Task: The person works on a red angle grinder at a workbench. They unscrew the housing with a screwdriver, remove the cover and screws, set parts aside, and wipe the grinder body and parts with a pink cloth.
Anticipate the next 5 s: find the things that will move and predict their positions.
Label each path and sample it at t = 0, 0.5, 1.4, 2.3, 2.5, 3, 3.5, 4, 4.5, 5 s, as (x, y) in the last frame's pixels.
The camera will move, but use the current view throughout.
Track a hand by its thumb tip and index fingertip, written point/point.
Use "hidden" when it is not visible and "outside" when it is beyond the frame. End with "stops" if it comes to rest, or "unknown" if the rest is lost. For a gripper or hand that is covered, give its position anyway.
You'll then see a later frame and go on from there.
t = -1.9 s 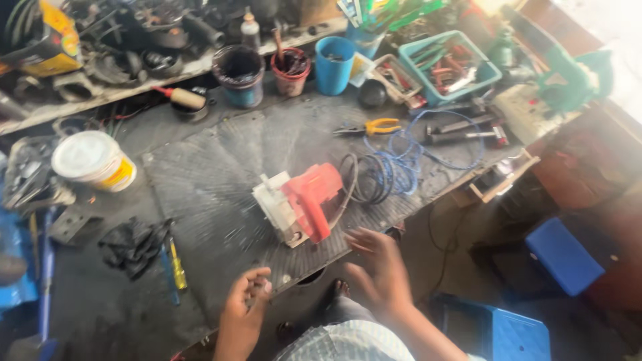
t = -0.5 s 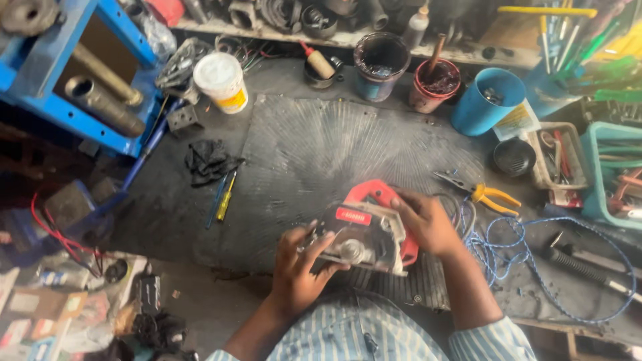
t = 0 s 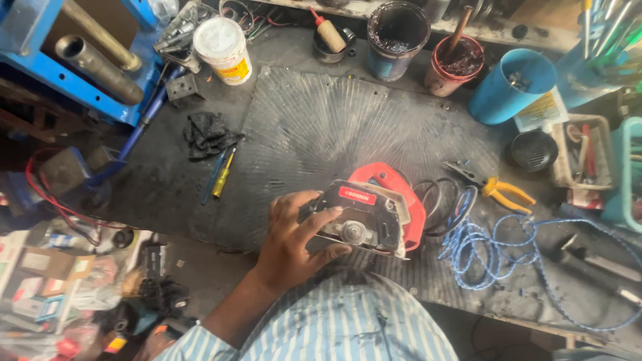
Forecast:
red angle grinder: (365, 215) (369, 209) (371, 203) (374, 202) stops
left hand: (347, 251)/(335, 210) (360, 245)/(342, 221) (365, 238)/(352, 213) (366, 238)/(354, 215) (362, 236)/(359, 212) (361, 241)/(356, 220) (363, 236)/(356, 221) (368, 240)/(352, 210) (365, 245)/(359, 203) (362, 240)/(364, 211)

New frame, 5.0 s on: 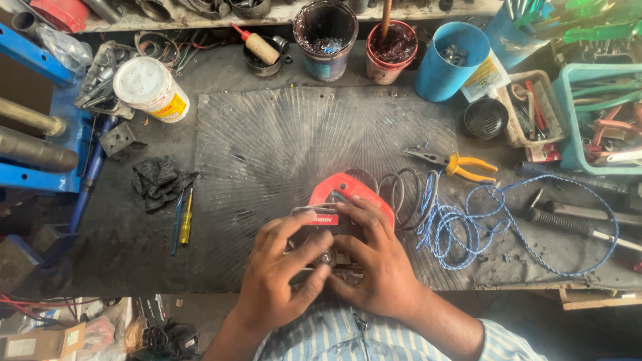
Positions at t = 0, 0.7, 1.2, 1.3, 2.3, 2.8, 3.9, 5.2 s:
red angle grinder: (337, 221) (332, 221) (331, 223) (329, 227) (303, 237) (302, 247) (272, 276) (280, 253)
silver bolt with flange washer: (324, 258) (323, 255) (322, 258) (321, 258) (304, 268) (302, 279) (277, 268) hidden
dark metal flange ring: hidden hidden hidden hidden hidden hidden (268, 304) (281, 285)
left hand: (330, 271)/(325, 242) (329, 263)/(314, 241) (327, 274)/(319, 248) (328, 275)/(310, 249) (293, 301)/(287, 267) (291, 308)/(284, 290) (231, 263)/(262, 268) (222, 237)/(219, 218)
right hand: (330, 277)/(330, 242) (328, 277)/(328, 242) (329, 278)/(329, 245) (329, 282)/(327, 249) (299, 297)/(306, 258) (297, 308)/(298, 273) (264, 321)/(267, 272) (286, 304)/(283, 277)

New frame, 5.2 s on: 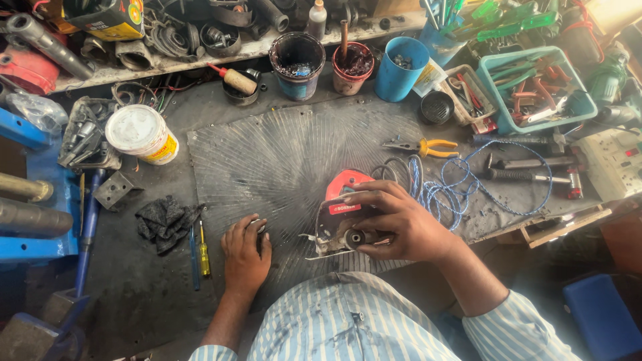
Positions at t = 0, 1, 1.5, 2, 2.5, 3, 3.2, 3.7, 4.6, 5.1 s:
red angle grinder: (347, 215) (348, 217) (346, 221) (348, 220) (370, 215) (377, 216) (376, 211) (365, 205) (340, 224) (336, 257)
dark metal flange ring: (355, 238) (356, 241) (357, 240) (357, 240) (364, 235) (361, 237) (360, 237) (338, 226) hidden hidden
left hand: (268, 235)/(264, 219) (269, 235)/(264, 219) (268, 237)/(262, 222) (288, 244)/(284, 232) (369, 253)/(364, 229) (371, 255)/(368, 237) (374, 253)/(368, 232) (340, 232)/(335, 220) (241, 256)/(242, 243) (228, 263)/(225, 251)
right hand: (362, 252)/(356, 230) (364, 251)/(358, 227) (365, 256)/(355, 231) (367, 251)/(357, 230) (383, 249)/(377, 228) (391, 250)/(383, 231) (389, 246)/(383, 226) (371, 235)/(370, 220) (378, 192)/(375, 184) (354, 239)/(370, 223)

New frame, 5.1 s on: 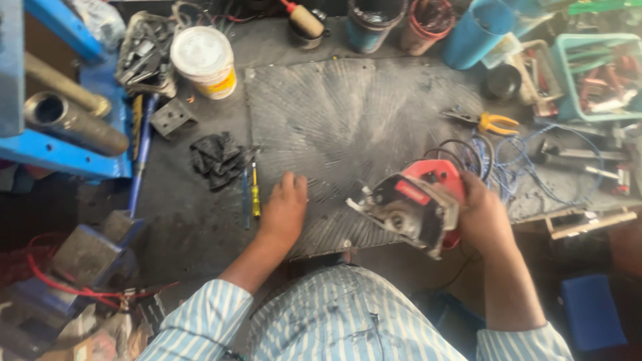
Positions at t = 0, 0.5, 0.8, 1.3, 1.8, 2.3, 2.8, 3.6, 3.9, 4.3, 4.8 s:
red angle grinder: (416, 205) (363, 233) (364, 239) (405, 187) (432, 189) (454, 198) (481, 200) (471, 197) (470, 195) (468, 194) (462, 185)
black and blue power cord: (487, 165) (487, 165) (487, 165) (487, 165) (487, 165) (462, 170) (460, 173) (482, 155) stops
left hand: (303, 196)/(301, 183) (246, 195)/(243, 182) (213, 205)/(208, 184) (300, 205)/(297, 183) (430, 207)/(425, 142) (468, 205)/(460, 159) (482, 202)/(469, 164) (460, 184)/(442, 161) (444, 180)/(439, 160) (442, 180)/(437, 159) (437, 175)/(429, 155)
right hand: (444, 188)/(458, 175) (386, 236)/(373, 208) (379, 224)/(372, 210) (395, 229)/(397, 212) (405, 238)/(437, 207) (474, 201)/(510, 175) (479, 196)/(490, 164) (574, 133)/(562, 114) (600, 42)/(601, 27) (581, 18)/outside outside

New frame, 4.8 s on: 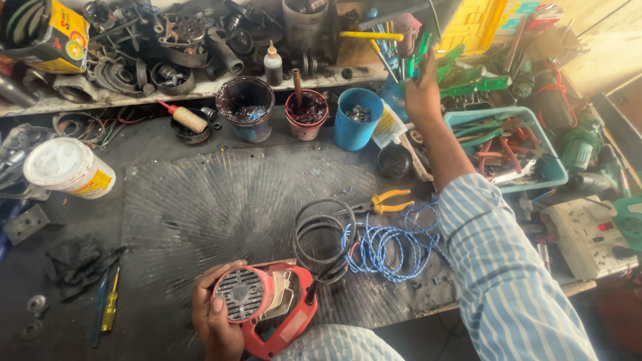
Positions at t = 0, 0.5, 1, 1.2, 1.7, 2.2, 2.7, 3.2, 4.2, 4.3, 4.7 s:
red angle grinder: (262, 303) (259, 281) (255, 268) (255, 273) (255, 280) (249, 309) (251, 343) (223, 356) (218, 359) (220, 353) (232, 350)
green-handled screwdriver: (422, 48) hidden hidden hidden hidden (275, 259) (215, 294) (192, 339) outside (159, 339) (153, 358)
left hand: (218, 298)/(226, 268) (222, 280)/(230, 251) (221, 267)/(229, 243) (224, 264)/(231, 240) (216, 267)/(221, 244) (220, 291)/(229, 261) (249, 294)/(253, 283) (240, 311)/(242, 306) (218, 321)/(231, 318) (221, 316)/(232, 309) (239, 308)/(239, 300)
right hand: (406, 74)/(424, 33) outside (393, 47)/(402, 40) (392, 53)/(399, 46) (401, 28)/(404, 14) (324, 230)/(303, 205) (229, 271)/(216, 247) (226, 294)/(220, 291) (164, 302)/(164, 327) (198, 285)/(196, 292) (195, 284)/(189, 295)

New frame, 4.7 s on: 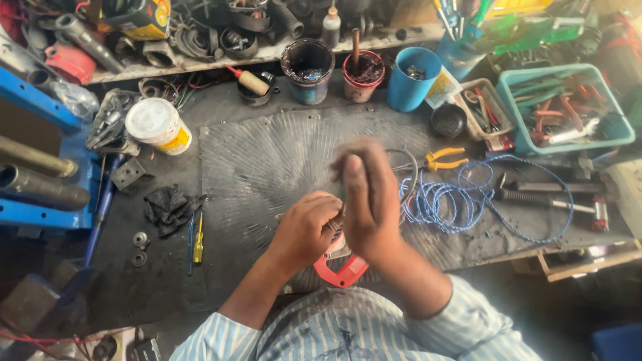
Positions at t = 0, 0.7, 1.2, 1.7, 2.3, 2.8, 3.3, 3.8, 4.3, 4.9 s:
red angle grinder: (339, 253) (351, 239) (351, 240) (349, 244) (348, 239) (348, 239) (344, 240) (334, 238) (330, 240) (329, 240)
green-handled screwdriver: (342, 201) (347, 176) (359, 175) (357, 193) (354, 185) (355, 187) (358, 167) (334, 169) (301, 177) (293, 194)
left hand: (343, 220)/(342, 213) (349, 217)/(348, 209) (350, 218)/(347, 210) (347, 221)/(345, 212) (348, 212)/(348, 204) (349, 219)/(342, 202) (339, 222)/(336, 212) (304, 216)/(308, 211) (302, 217)/(302, 211) (302, 219)/(302, 208)
right hand: (352, 161)/(339, 177) (363, 149)/(350, 164) (378, 170)/(356, 167) (373, 167)/(348, 186) (366, 189)/(338, 187) (343, 214)/(343, 177) (363, 192)/(364, 145) (357, 158)/(322, 156) (317, 168)/(287, 175) (300, 195)/(280, 190)

